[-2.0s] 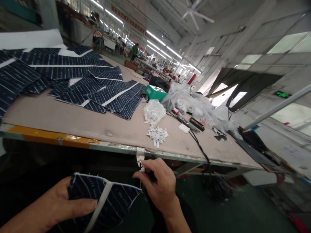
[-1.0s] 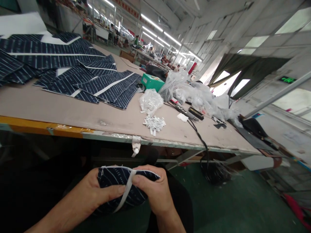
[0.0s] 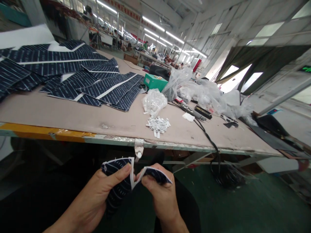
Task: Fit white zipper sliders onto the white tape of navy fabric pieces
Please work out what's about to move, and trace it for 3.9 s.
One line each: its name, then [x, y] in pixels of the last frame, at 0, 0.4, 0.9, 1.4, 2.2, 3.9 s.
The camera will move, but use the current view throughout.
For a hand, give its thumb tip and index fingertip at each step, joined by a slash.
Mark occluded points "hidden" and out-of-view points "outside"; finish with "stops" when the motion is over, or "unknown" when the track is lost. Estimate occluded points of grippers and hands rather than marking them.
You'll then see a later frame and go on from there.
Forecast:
navy fabric piece with white zipper tape: [127, 184] [125, 185] [126, 183] [128, 181] [131, 176] hidden
left hand: [135, 164]/[134, 170] [137, 160]/[137, 167] [140, 159]/[140, 165] [140, 159]/[139, 167] [138, 156]/[137, 160] unknown
right hand: [140, 176]/[139, 178] [146, 163]/[148, 175] [144, 164]/[147, 172] [143, 161]/[146, 170] [143, 157]/[140, 159] unknown

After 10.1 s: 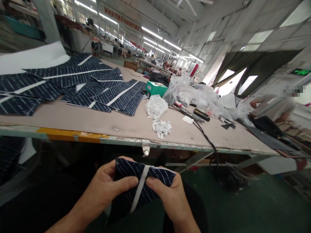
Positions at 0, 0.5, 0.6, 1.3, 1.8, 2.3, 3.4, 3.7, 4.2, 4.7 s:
navy fabric piece with white zipper tape: [138, 188] [140, 186] [141, 188] [142, 183] [141, 182] [141, 181] [141, 179] [142, 179] [143, 175] [142, 172]
left hand: [138, 181]/[133, 170] [148, 167]/[140, 176] [147, 167]/[140, 176] [143, 159]/[142, 166] [145, 158]/[146, 165] [145, 157]/[143, 166] [146, 157]/[146, 164] [148, 157]/[147, 161] [150, 154]/[146, 160] [145, 168]/[141, 174]
right hand: [146, 178]/[147, 181] [148, 181]/[142, 180] [149, 184]/[141, 182] [156, 159]/[155, 173] [151, 159]/[153, 173] [151, 158]/[152, 172] [150, 156]/[151, 167] [151, 156]/[151, 169] [149, 153]/[148, 163] [149, 165]/[146, 167]

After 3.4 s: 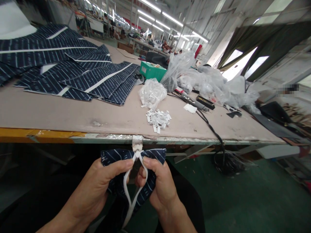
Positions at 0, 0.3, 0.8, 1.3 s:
navy fabric piece with white zipper tape: [130, 191] [131, 191] [133, 184] [133, 178]
left hand: [138, 160]/[138, 168] [140, 160]/[139, 166] [142, 155]/[138, 163] [136, 174]/[133, 180]
right hand: [143, 158]/[145, 171] [144, 158]/[144, 174] [142, 154]/[141, 166] [142, 169]/[139, 170]

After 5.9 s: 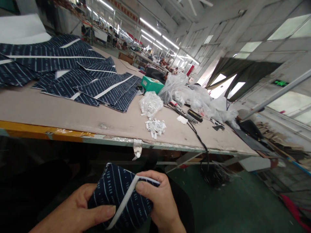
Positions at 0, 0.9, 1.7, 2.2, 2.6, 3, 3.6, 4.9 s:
navy fabric piece with white zipper tape: [124, 199] [128, 189] [128, 185] [131, 181] [131, 179] [131, 177] stops
left hand: [119, 206]/[123, 200] [135, 173]/[133, 180] [134, 160]/[135, 168] [137, 159]/[137, 174] unknown
right hand: [135, 189]/[136, 177] [130, 194]/[136, 189] [145, 163]/[144, 180] [142, 162]/[142, 179] [142, 161]/[143, 177] [142, 160]/[143, 175] [141, 159]/[139, 174] [140, 160]/[138, 174]

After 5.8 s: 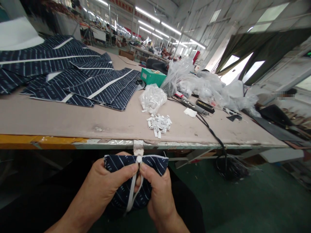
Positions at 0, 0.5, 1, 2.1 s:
navy fabric piece with white zipper tape: [132, 184] [131, 186] [133, 184] [130, 168]
white zipper slider: [139, 159] [139, 159] [139, 159] [133, 171]
left hand: [144, 164]/[136, 171] [140, 165]/[136, 182] [142, 162]/[135, 170] [138, 143]/[135, 152]
right hand: [141, 163]/[140, 180] [142, 165]/[138, 179] [140, 162]/[139, 167] [144, 140]/[143, 141]

